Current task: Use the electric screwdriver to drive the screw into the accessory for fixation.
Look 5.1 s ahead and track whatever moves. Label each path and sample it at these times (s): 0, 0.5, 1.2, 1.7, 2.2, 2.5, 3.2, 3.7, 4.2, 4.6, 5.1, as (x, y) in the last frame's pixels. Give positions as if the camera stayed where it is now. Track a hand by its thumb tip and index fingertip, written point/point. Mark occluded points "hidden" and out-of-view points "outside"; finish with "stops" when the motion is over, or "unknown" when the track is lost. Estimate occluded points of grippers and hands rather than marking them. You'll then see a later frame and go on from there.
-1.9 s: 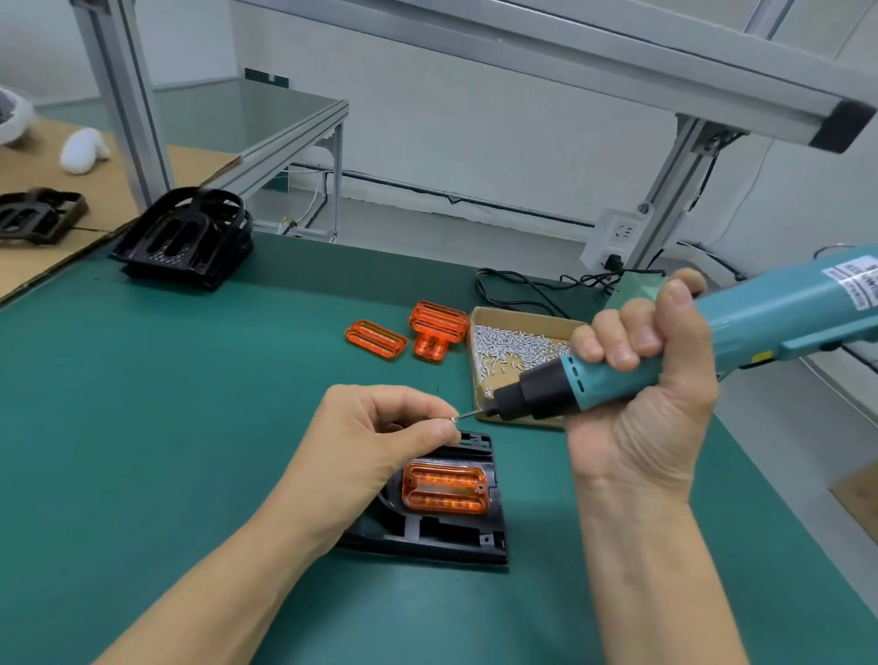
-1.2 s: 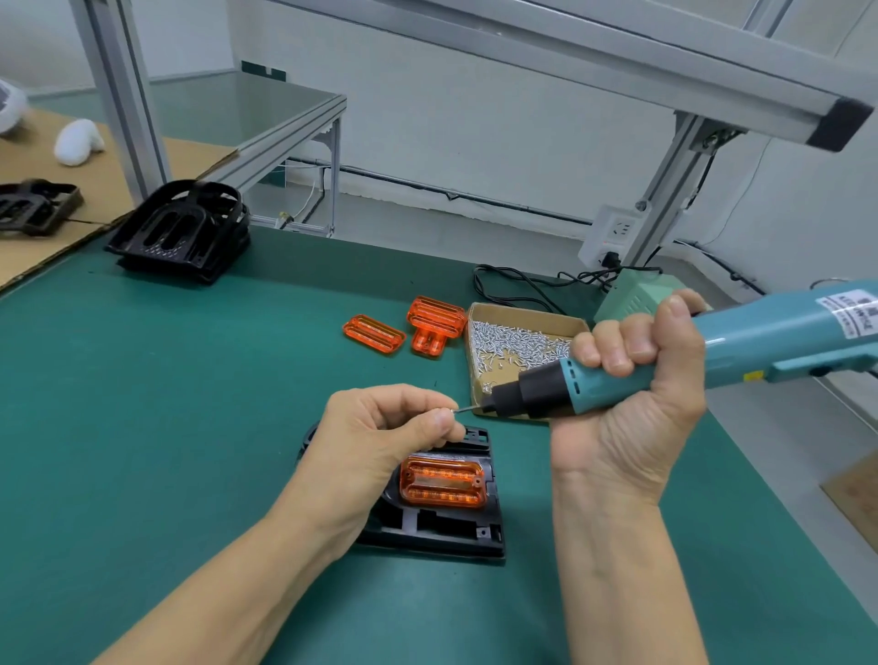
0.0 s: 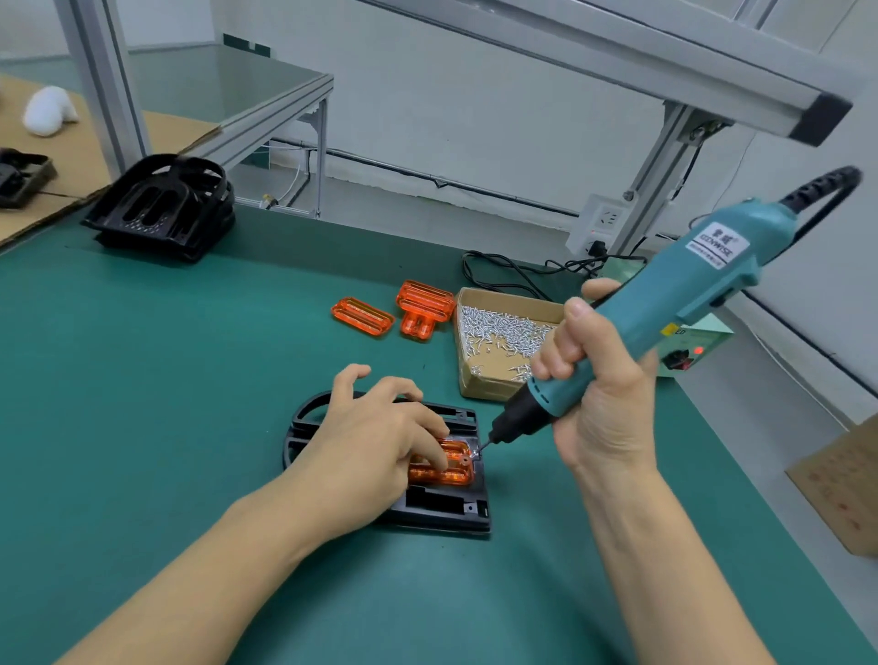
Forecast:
teal electric screwdriver: (652, 308) (611, 296) (608, 299) (485, 275) (580, 286) (582, 296) (694, 290) (742, 353) (744, 359) (739, 357) (732, 348)
small silver screw: (475, 454) (466, 456) (466, 460) (464, 460) (462, 461) (459, 463) hidden hidden hidden hidden hidden
left hand: (412, 435)/(465, 453) (413, 441)/(467, 453) (408, 444)/(467, 456) (409, 450)/(469, 455) (415, 443)/(475, 439) (413, 442)/(469, 442) (418, 440)/(468, 446) (454, 390)/(481, 391) (490, 336)/(497, 339) (489, 332)/(488, 339) (457, 360)/(460, 357)
right hand: (561, 306)/(580, 293) (525, 307)/(543, 291) (507, 322)/(524, 297) (421, 320)/(420, 292) (487, 319)/(508, 293) (484, 334)/(509, 325) (583, 308)/(603, 264) (662, 316)/(689, 312) (662, 321)/(686, 324) (652, 321)/(677, 321) (654, 314)/(682, 307)

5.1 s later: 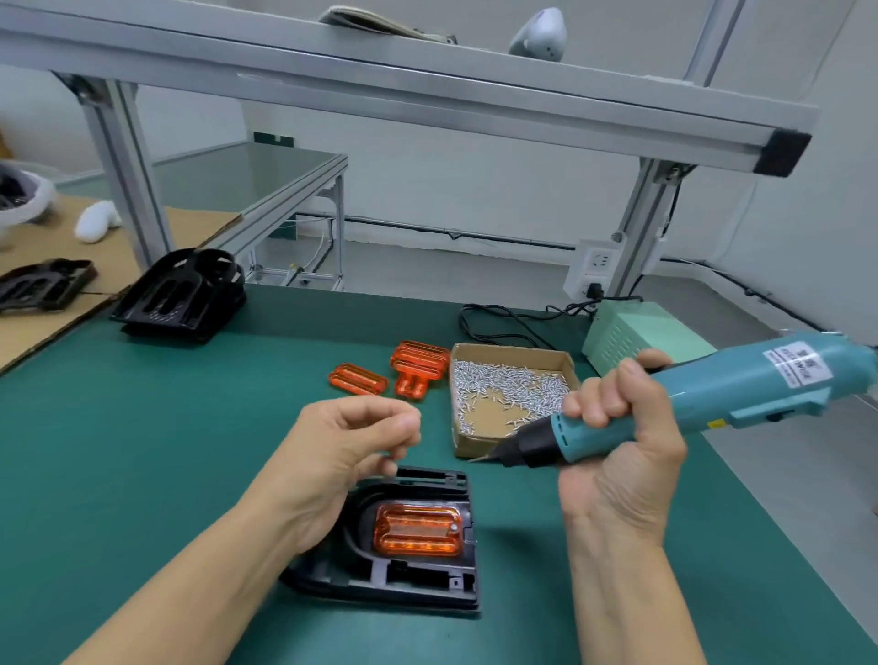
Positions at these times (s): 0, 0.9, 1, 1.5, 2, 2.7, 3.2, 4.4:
teal electric screwdriver: (693, 398) (603, 370) (605, 372) (602, 372) (568, 358) (476, 341) (461, 329) (560, 322)
small silver screw: hidden (390, 445) (390, 446) (391, 446) (376, 487) (358, 523) (357, 521) (380, 474)
left hand: (417, 429)/(424, 424) (387, 458)/(404, 445) (387, 460)/(404, 446) (391, 458)/(402, 446) (345, 442)/(361, 405) (354, 474)/(372, 448) (350, 467)/(372, 442) (399, 477)/(396, 486)
right hand: (612, 366)/(638, 358) (559, 330)/(581, 323) (556, 330)/(576, 321) (539, 339)/(557, 320) (495, 346)/(513, 328) (397, 376)/(409, 352) (385, 368)/(392, 347) (482, 320)/(501, 301)

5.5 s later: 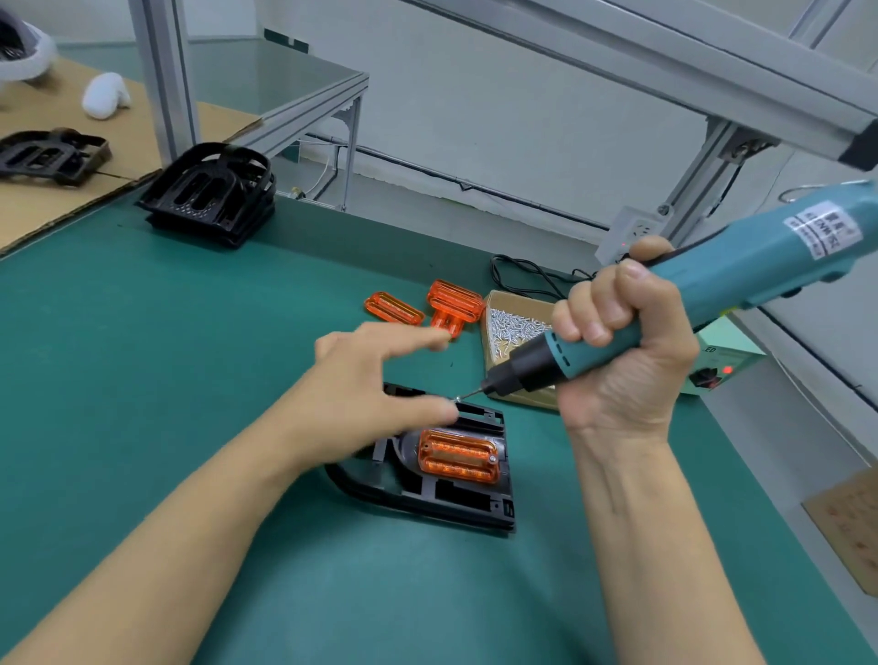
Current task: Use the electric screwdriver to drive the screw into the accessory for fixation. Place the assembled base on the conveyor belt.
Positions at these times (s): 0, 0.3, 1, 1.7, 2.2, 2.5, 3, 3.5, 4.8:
teal electric screwdriver: (700, 285) (593, 269) (505, 262) (529, 271) (767, 270) (823, 401) (718, 499) (712, 499) (729, 493)
small silver screw: (457, 399) (437, 440) hidden hidden hidden hidden hidden hidden hidden
left hand: (461, 407)/(461, 345) (402, 380)/(417, 365) (406, 398)/(421, 374) (394, 398)/(423, 380) (390, 399)/(417, 381) (389, 399)/(418, 381) (391, 400)/(422, 386) (395, 396)/(423, 384) (385, 520)/(315, 364)
right hand: (602, 274)/(628, 254) (502, 294)/(515, 269) (430, 302)/(439, 275) (427, 323)/(454, 303) (669, 241)/(684, 251) (782, 353)/(785, 375) (675, 457)/(718, 473) (663, 453)/(705, 472) (485, 413)/(470, 366)

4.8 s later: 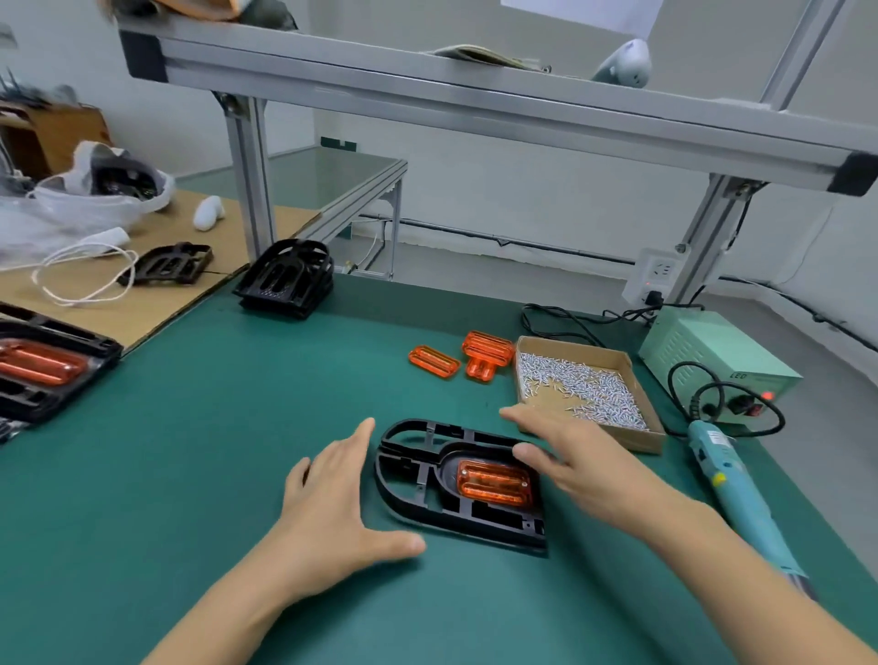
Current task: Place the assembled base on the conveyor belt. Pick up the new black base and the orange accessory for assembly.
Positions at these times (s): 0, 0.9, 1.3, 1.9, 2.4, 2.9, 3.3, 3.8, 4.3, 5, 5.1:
black base with orange reflector: (462, 484) (306, 419) (11, 348) outside outside outside outside outside outside hidden hidden
left hand: (428, 534)/(366, 405) (244, 397)/(195, 350) outside outside outside outside outside outside (217, 354)/(204, 326) (254, 264)/(253, 265) (256, 276)/(265, 274)
right hand: (511, 441)/(497, 401) (331, 390)/(330, 364) (57, 319)/(58, 312) outside outside outside outside (150, 321)/(141, 286) (275, 300)/(276, 269) (295, 285)/(325, 255) (301, 290)/(323, 260)

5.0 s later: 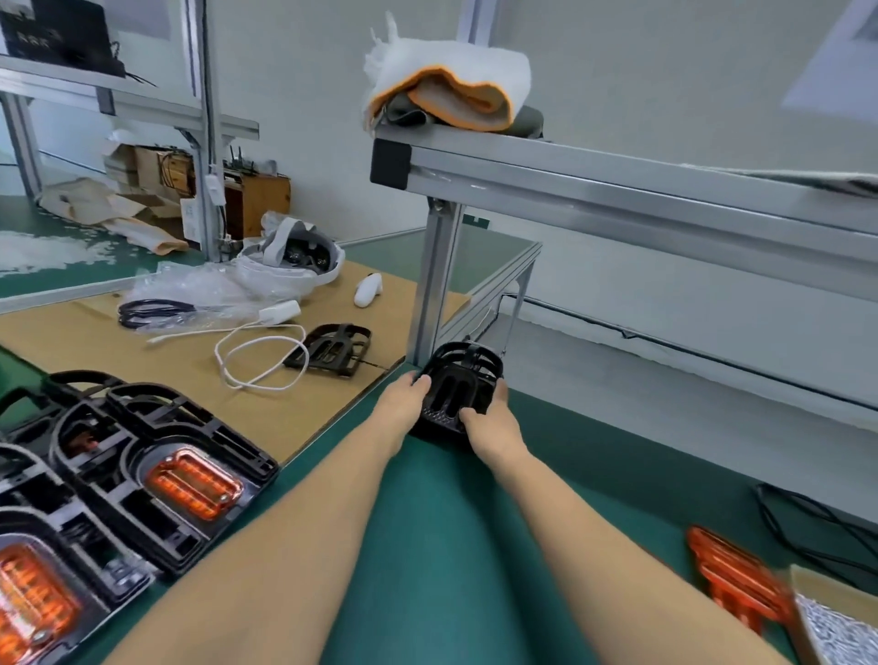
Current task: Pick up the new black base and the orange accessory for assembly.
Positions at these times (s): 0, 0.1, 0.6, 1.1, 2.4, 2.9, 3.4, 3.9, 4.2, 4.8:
black plastic base: (460, 387) (464, 392) (509, 492) outside outside outside outside outside outside outside
black plastic base: (450, 422) (453, 429) (499, 547) (494, 502) stops
orange reflector accessory: (653, 581) (653, 581) (653, 581) (653, 581) outside outside outside outside outside outside
left hand: (428, 376)/(420, 371) (428, 392)/(432, 386) (449, 481)/(470, 459) (619, 595)/(649, 611) outside/(720, 622) outside outside outside outside outside
right hand: (466, 408)/(502, 374) (475, 418)/(501, 381) (520, 525)/(543, 464) outside outside/(758, 658) outside outside outside outside outside

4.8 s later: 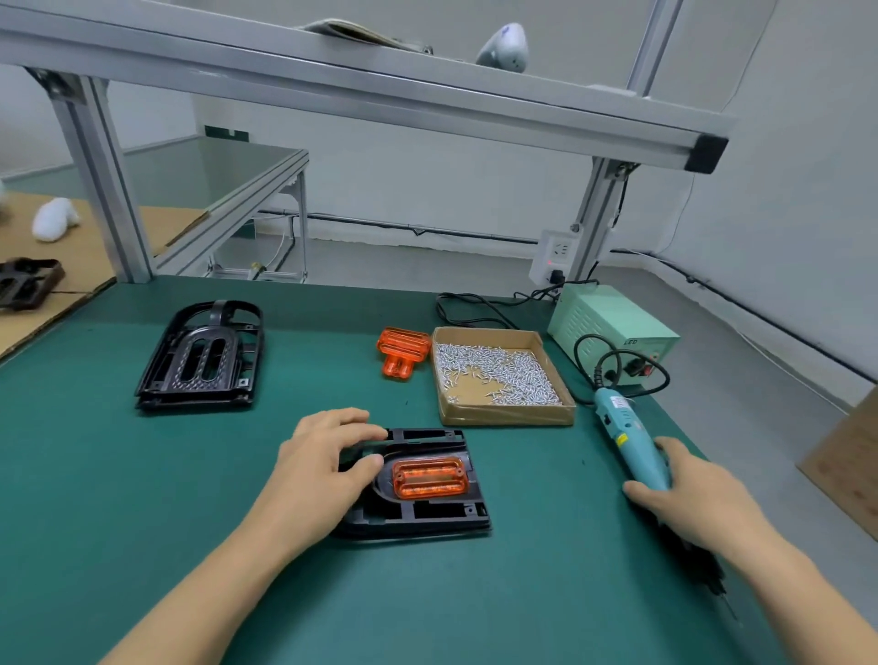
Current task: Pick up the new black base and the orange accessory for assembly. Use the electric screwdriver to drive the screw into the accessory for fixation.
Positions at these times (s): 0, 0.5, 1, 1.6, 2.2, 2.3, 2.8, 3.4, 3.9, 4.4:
teal electric screwdriver: (652, 473) (721, 396) (717, 393) (738, 356) (651, 322) (644, 321) (638, 322) (637, 326) (643, 335) (639, 334)
small silver screw: hidden hidden hidden (468, 409) (432, 419) (430, 419) (432, 419) (431, 422) (429, 421) (425, 416)
left hand: (377, 449)/(393, 428) (491, 374)/(497, 372) (489, 380)/(490, 388) (473, 424)/(471, 407) (430, 434)/(439, 424) (427, 432)/(436, 420) (429, 433)/(439, 421) (429, 435)/(439, 423) (431, 431)/(436, 418) (422, 419)/(433, 409)
right hand: (624, 482)/(651, 443) (683, 376)/(687, 356) (666, 377)/(669, 345) (691, 321)/(703, 310) (602, 280)/(622, 273) (597, 281)/(615, 272) (595, 281)/(612, 272) (593, 284)/(611, 276) (586, 300)/(604, 289) (582, 307)/(600, 290)

